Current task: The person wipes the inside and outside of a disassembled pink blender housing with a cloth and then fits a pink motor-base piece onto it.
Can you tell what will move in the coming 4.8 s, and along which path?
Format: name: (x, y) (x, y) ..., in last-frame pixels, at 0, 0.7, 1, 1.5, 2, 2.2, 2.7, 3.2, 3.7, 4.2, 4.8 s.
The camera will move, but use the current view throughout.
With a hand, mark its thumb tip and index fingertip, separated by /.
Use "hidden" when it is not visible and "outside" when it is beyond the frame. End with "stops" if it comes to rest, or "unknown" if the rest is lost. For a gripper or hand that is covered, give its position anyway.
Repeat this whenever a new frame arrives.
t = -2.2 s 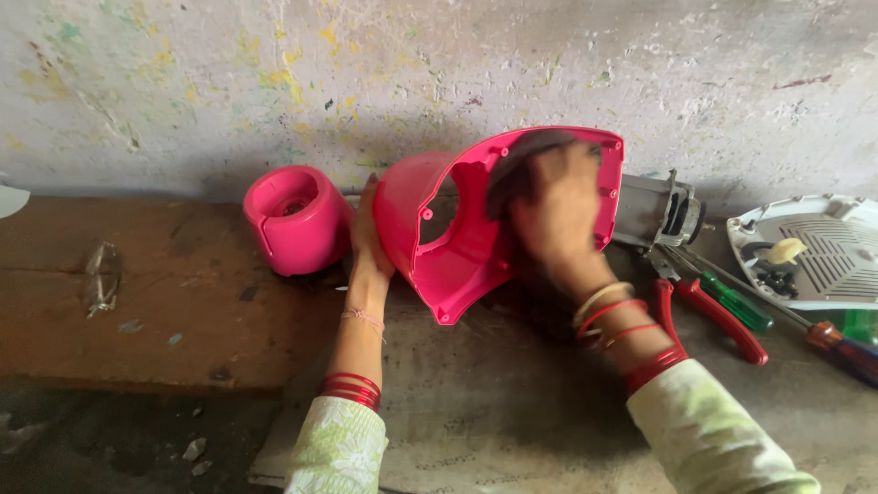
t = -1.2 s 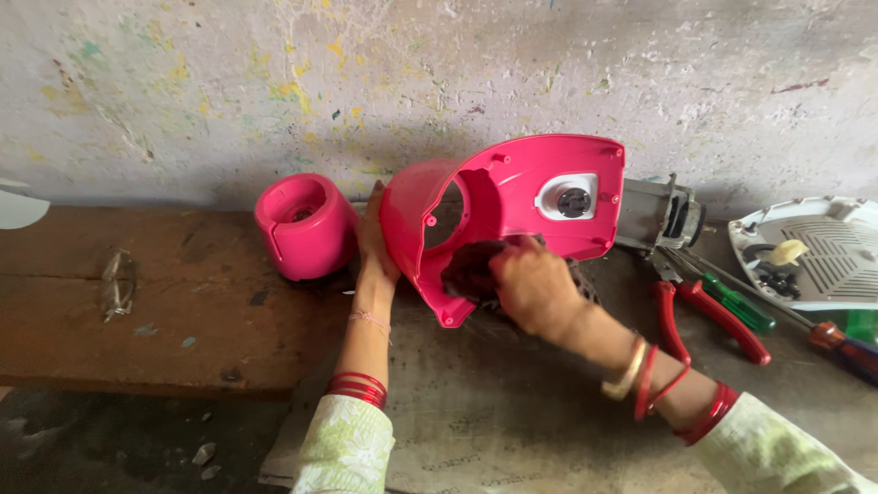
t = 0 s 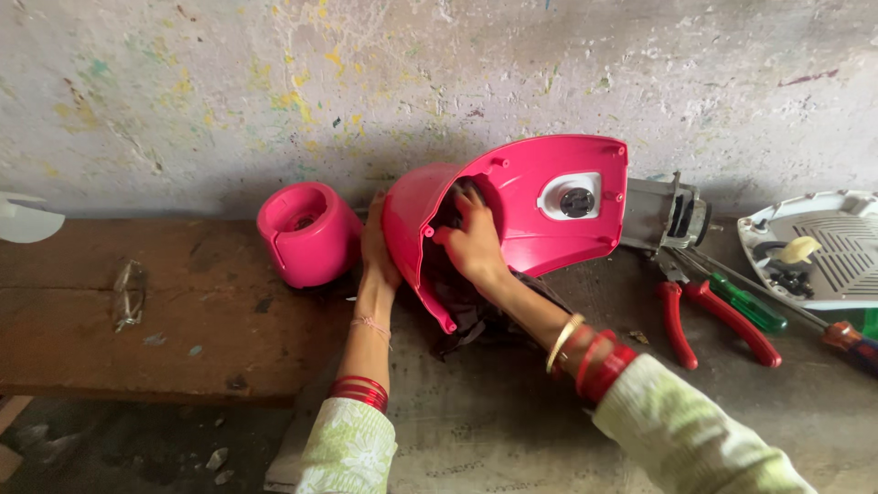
dark brown cloth: (466, 291) (463, 276) (464, 290) (466, 297) (467, 293) (466, 295) (468, 295) (470, 297) (469, 241) (459, 251) (460, 283)
right hand: (436, 235)/(447, 187) (456, 242)/(463, 223) (448, 249)/(462, 220) (431, 264)/(426, 226) (452, 281)/(429, 251) (453, 281)/(431, 254) (454, 281)/(431, 255) (455, 282)/(433, 256) (472, 232)/(470, 191) (448, 261)/(449, 188) (449, 240)/(447, 251)

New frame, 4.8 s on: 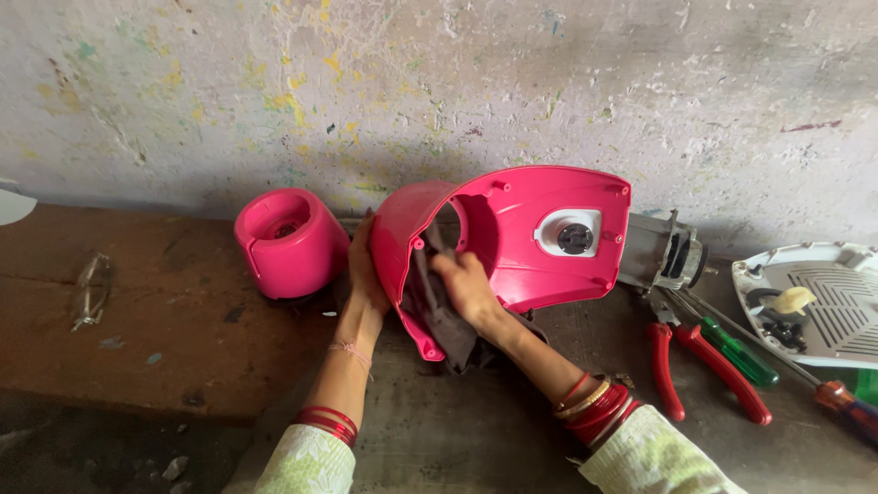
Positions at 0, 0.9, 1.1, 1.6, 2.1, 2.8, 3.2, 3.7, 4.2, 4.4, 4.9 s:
dark brown cloth: (447, 305) (448, 310) (453, 310) (486, 297) (462, 300) (457, 297) (455, 297) (476, 293) (476, 277) (475, 296) (480, 279)
right hand: (440, 260)/(437, 269) (422, 300)/(423, 250) (434, 299)/(425, 264) (514, 211)/(509, 203) (428, 283)/(429, 249) (443, 239)/(449, 229) (432, 250)/(440, 239) (426, 300)/(413, 270) (453, 264)/(453, 227) (444, 270)/(454, 255) (495, 236)/(485, 223)

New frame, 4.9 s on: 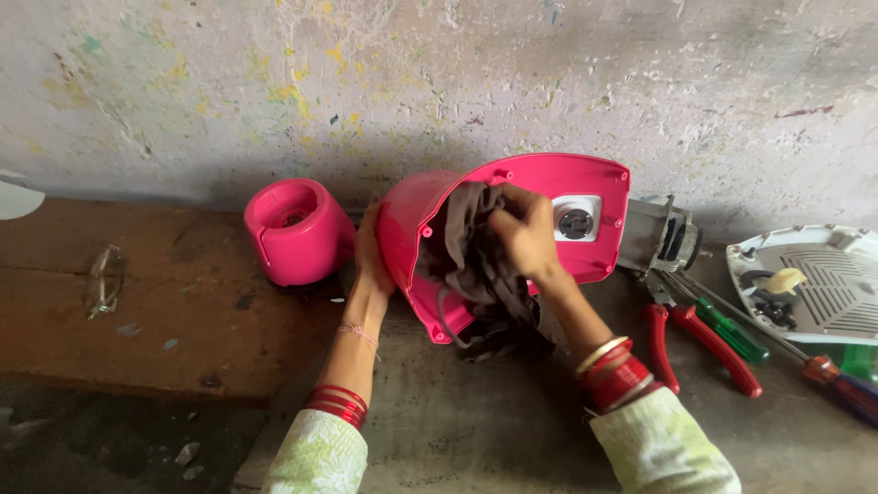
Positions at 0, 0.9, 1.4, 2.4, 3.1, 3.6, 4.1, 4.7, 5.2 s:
dark brown cloth: (483, 263) (511, 239) (491, 269) (478, 243) (498, 234) (496, 237) (505, 241) (516, 238) (498, 237)
left hand: (373, 201)/(398, 196) (360, 201)/(387, 195) (362, 198)/(388, 193) (368, 197)/(391, 194) (366, 199)/(389, 195) (367, 201)/(387, 195) (366, 200)/(386, 206) (353, 198)/(388, 211) (354, 199)/(386, 216)
right hand: (497, 220)/(487, 208) (561, 218)/(563, 182) (466, 253)/(455, 228) (477, 240)/(467, 194) (491, 223)/(498, 178) (484, 220)/(499, 173) (504, 214)/(523, 182) (523, 208)/(540, 165) (491, 242)/(498, 188)

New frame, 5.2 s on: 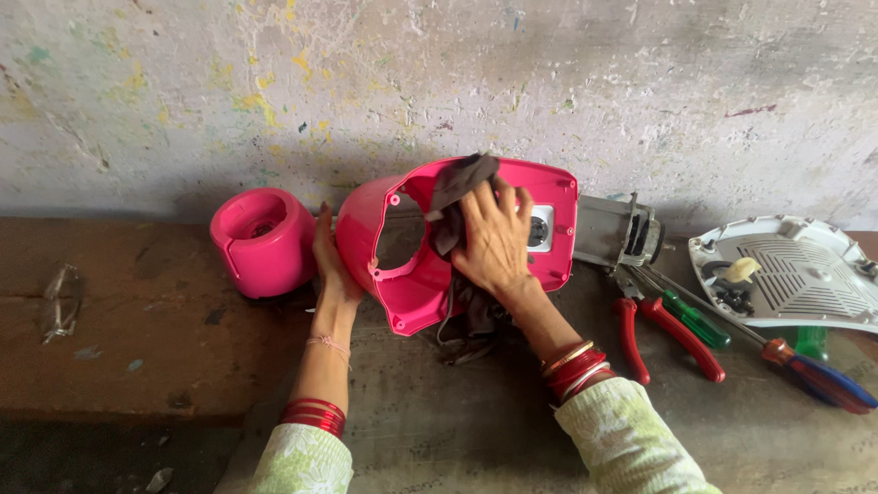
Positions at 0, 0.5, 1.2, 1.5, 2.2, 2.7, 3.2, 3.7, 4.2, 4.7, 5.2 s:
dark brown cloth: (466, 240) (466, 244) (464, 266) (479, 252) (477, 264) (475, 271) (469, 272) stops
right hand: (460, 245)/(464, 192) (457, 230)/(470, 200) (446, 228)/(451, 205) (525, 176)/(529, 170) (504, 198)/(505, 177) (463, 231)/(464, 191) (455, 238)/(449, 208) (461, 236)/(461, 208) (465, 238)/(470, 210) (459, 236)/(458, 213) (456, 235)/(454, 206)

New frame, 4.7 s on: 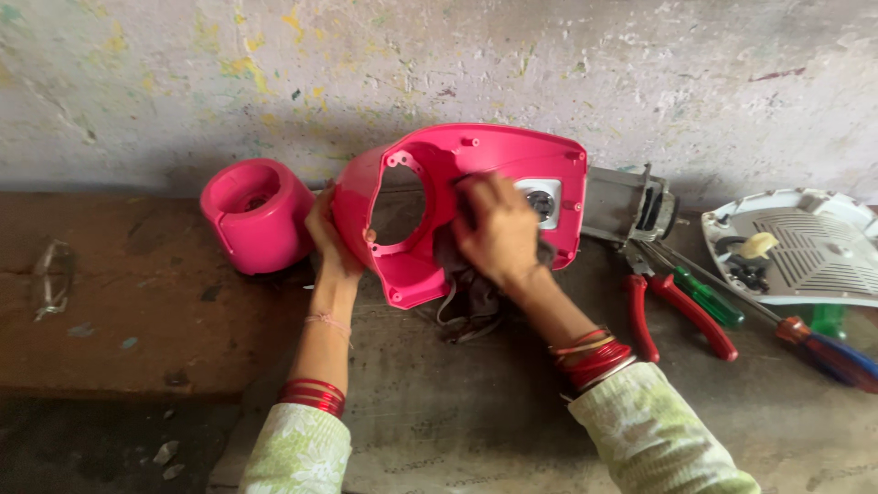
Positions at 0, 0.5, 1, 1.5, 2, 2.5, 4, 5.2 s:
large pink blender housing: (453, 209) (451, 208) (450, 207) (409, 192) (429, 192) (424, 234) (422, 229) (412, 222)
dark brown cloth: (475, 258) (473, 256) (474, 254) (480, 241) (521, 239) (537, 231) (515, 239) (494, 268)
left hand: (328, 186)/(346, 194) (328, 184)/(345, 194) (326, 184)/(342, 196) (279, 140)/(294, 125) (376, 83)/(363, 149) (417, 204)/(394, 208) (429, 189)/(408, 207) (399, 176)/(399, 183)
right hand: (461, 213)/(461, 188) (459, 211)/(457, 180) (474, 198)/(475, 167) (520, 183)/(528, 159) (575, 167)/(581, 149) (604, 164)/(609, 150) (520, 169)/(522, 162) (490, 210)/(478, 186)

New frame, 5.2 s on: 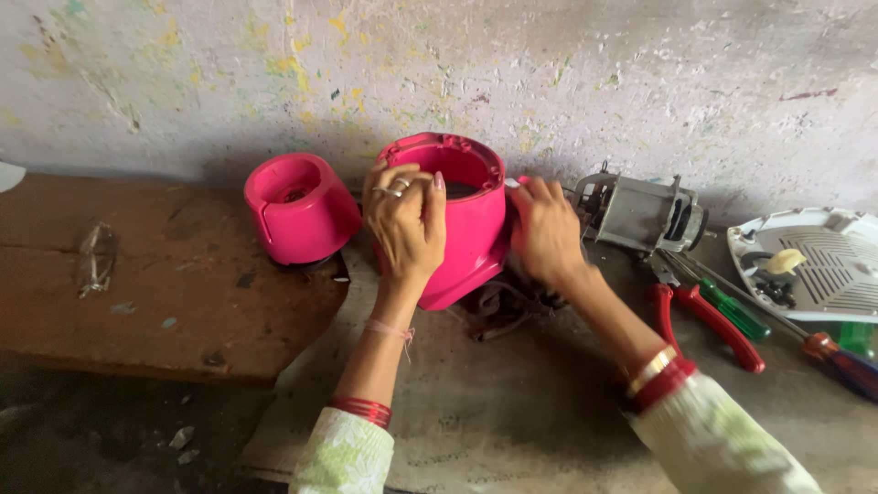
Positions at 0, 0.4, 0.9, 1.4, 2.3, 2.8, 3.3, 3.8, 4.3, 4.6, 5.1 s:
large pink blender housing: (447, 224) (444, 222) (443, 220) (446, 207) (440, 225) (460, 227) (453, 203) (460, 226) (459, 225) (462, 215) (460, 218)
dark brown cloth: (521, 274) (508, 261) (507, 282) (490, 273) (505, 253) (540, 257) (576, 253) (562, 260) (553, 268) (531, 298) (536, 253)
left hand: (438, 178)/(436, 185) (410, 187)/(370, 147) (412, 191)/(383, 163) (362, 190)/(382, 168) (395, 189)/(370, 155) (441, 170)/(418, 153) (439, 157)/(423, 186) (467, 168)/(446, 192) (473, 177)/(451, 200) (467, 177)/(456, 183) (474, 188)/(457, 192)
right hand: (520, 217)/(508, 192) (504, 230)/(502, 190) (520, 288)/(486, 259) (428, 298)/(399, 283) (496, 193)/(483, 170) (599, 176)/(606, 171) (669, 187)/(668, 183) (553, 192)/(547, 186) (522, 217)/(517, 197) (512, 276)/(502, 260) (490, 157)/(491, 143)

